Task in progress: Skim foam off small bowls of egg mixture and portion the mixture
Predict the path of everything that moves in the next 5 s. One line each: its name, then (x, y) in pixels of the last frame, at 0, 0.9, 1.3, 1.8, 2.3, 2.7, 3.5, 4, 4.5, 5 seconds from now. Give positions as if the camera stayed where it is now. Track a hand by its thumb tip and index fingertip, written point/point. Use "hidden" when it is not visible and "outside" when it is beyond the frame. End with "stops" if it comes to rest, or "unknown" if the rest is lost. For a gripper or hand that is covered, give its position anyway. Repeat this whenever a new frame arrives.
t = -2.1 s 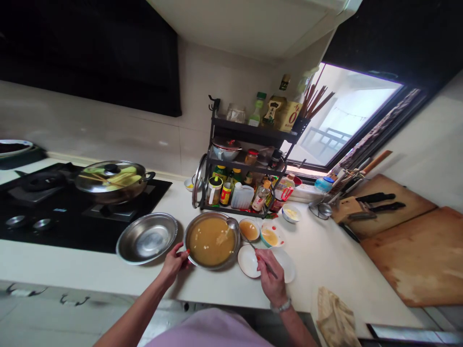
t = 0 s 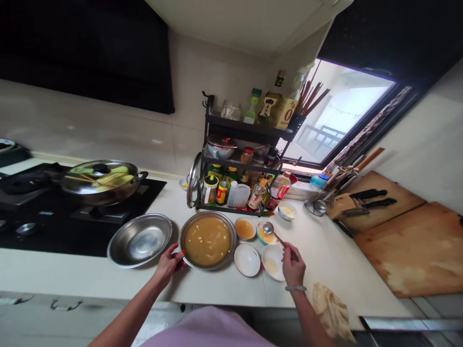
long-handled metal spoon: (281, 242) (286, 244) (254, 239) (281, 242) (284, 249) (283, 243) (277, 239) (280, 243) (285, 245) (249, 244)
right hand: (286, 246)/(285, 243) (295, 243)/(294, 245) (264, 246)/(261, 242) (286, 247)/(284, 242) (293, 248)/(293, 251) (292, 243)/(292, 244) (282, 246)/(280, 240) (288, 246)/(286, 245) (296, 245)/(295, 247) (260, 248)/(256, 244)

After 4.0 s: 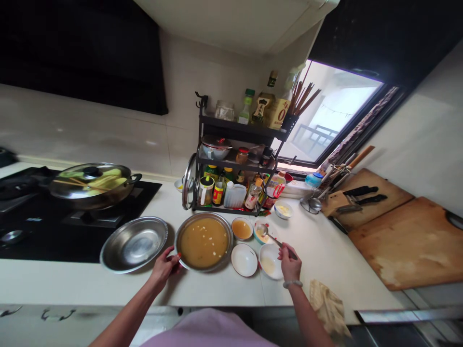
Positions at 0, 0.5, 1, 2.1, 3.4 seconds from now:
long-handled metal spoon: (276, 242) (281, 244) (246, 244) (284, 244) (286, 244)
left hand: (183, 252)/(177, 246) (182, 252)/(177, 246) (182, 252)/(177, 247) (261, 223)/(257, 221) (265, 222)/(264, 220)
right hand: (284, 245)/(283, 244) (292, 243)/(291, 245) (256, 248)/(252, 244) (294, 251)/(288, 245) (298, 252)/(292, 247)

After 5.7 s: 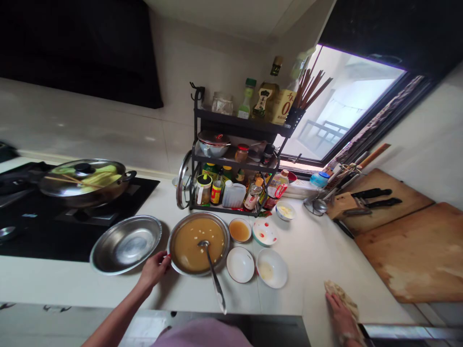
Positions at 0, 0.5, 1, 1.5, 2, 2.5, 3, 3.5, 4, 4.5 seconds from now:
long-handled metal spoon: (213, 273) (213, 273) (213, 273) (205, 257) (225, 250) (258, 242) (266, 236) (244, 235) (259, 239) (267, 240)
left hand: (173, 254)/(172, 255) (163, 262)/(161, 261) (169, 261)/(170, 261) (175, 264)/(171, 270) (177, 264)/(169, 269) stops

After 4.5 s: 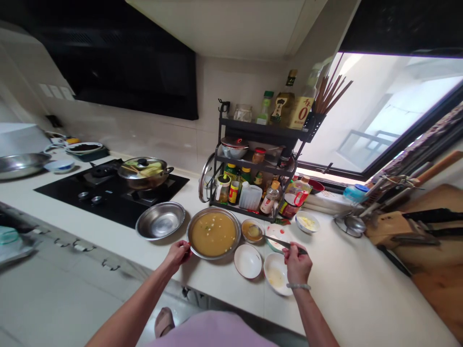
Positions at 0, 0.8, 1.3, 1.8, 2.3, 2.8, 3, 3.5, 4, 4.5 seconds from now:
long-handled metal spoon: (277, 241) (257, 229) (272, 242) (277, 239) (252, 230) (268, 241) (272, 242) (275, 240) (255, 231) (270, 241)
right hand: (292, 241)/(290, 242) (267, 249)/(263, 240) (283, 244)/(281, 244) (292, 240)/(290, 242) (265, 245)/(262, 237) (275, 248)/(274, 244) (284, 244)/(283, 244) (290, 240)/(289, 242) (266, 247)/(263, 239) (279, 244)/(278, 243)

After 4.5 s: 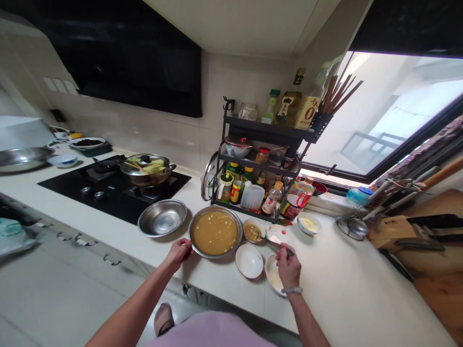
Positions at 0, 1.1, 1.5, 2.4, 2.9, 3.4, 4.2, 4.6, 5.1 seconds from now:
long-handled metal spoon: (272, 242) (256, 228) (270, 240) (260, 231) (268, 236) (276, 239) (252, 230) (271, 239) (276, 242)
right hand: (281, 245)/(280, 244) (266, 247)/(264, 238) (278, 243)/(278, 242) (275, 237)/(272, 234) (275, 245)/(273, 240) (289, 240)/(289, 242) (263, 243)/(259, 236) (278, 246)/(277, 241) (290, 242)/(290, 244)

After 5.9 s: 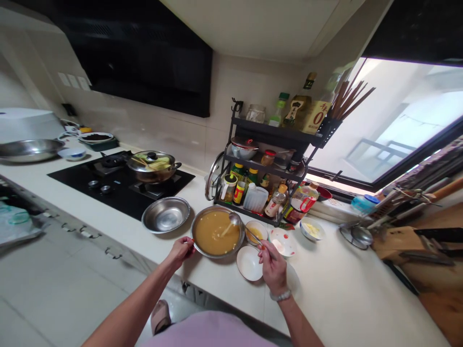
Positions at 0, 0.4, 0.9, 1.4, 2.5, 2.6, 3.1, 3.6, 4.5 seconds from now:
long-handled metal spoon: (252, 234) (270, 242) (277, 244) (264, 236) (279, 246) (280, 245) (258, 237) (275, 245) (271, 239)
right hand: (263, 249)/(260, 241) (277, 249)/(276, 245) (293, 247)/(292, 248) (278, 242)/(275, 239) (293, 248)/(293, 249) (294, 246)/(293, 248) (270, 246)/(267, 241) (282, 250)/(282, 247) (287, 242)/(285, 243)

